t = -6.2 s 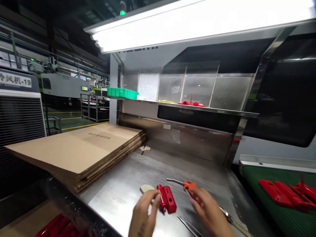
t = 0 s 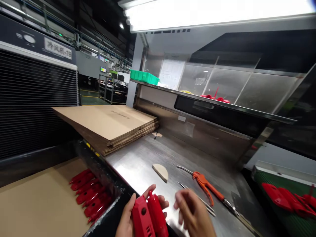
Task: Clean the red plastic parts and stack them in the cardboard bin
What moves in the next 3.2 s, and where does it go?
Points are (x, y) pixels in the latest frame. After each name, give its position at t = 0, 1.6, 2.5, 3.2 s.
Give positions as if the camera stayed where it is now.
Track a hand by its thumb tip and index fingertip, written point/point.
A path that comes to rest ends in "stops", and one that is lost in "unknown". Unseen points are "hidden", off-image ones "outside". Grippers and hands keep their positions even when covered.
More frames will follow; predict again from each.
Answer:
pair of red plastic parts: (149, 217) (137, 191) (164, 175) (151, 167)
orange air blow gun: (203, 183) (203, 183) (208, 188) (208, 196)
beige half-round sponge: (160, 172) (178, 188) hidden (174, 168)
left hand: (137, 192)/(154, 188) (131, 173)/(141, 171) (161, 155)/(169, 160) (150, 154)/(155, 153)
right hand: (175, 184)/(173, 190) (168, 190)/(167, 187) (204, 192)/(200, 188) (198, 186)/(194, 195)

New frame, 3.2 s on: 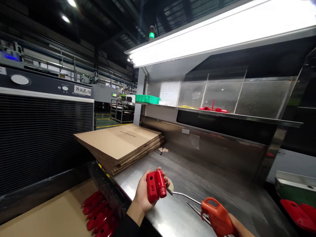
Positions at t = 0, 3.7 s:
orange air blow gun: (217, 216) (221, 201)
red plastic molding with sprue: (302, 217) (269, 185)
left hand: (154, 171)/(159, 170) (197, 219)/(200, 218)
right hand: (209, 206)/(205, 217) (279, 180)/(285, 187)

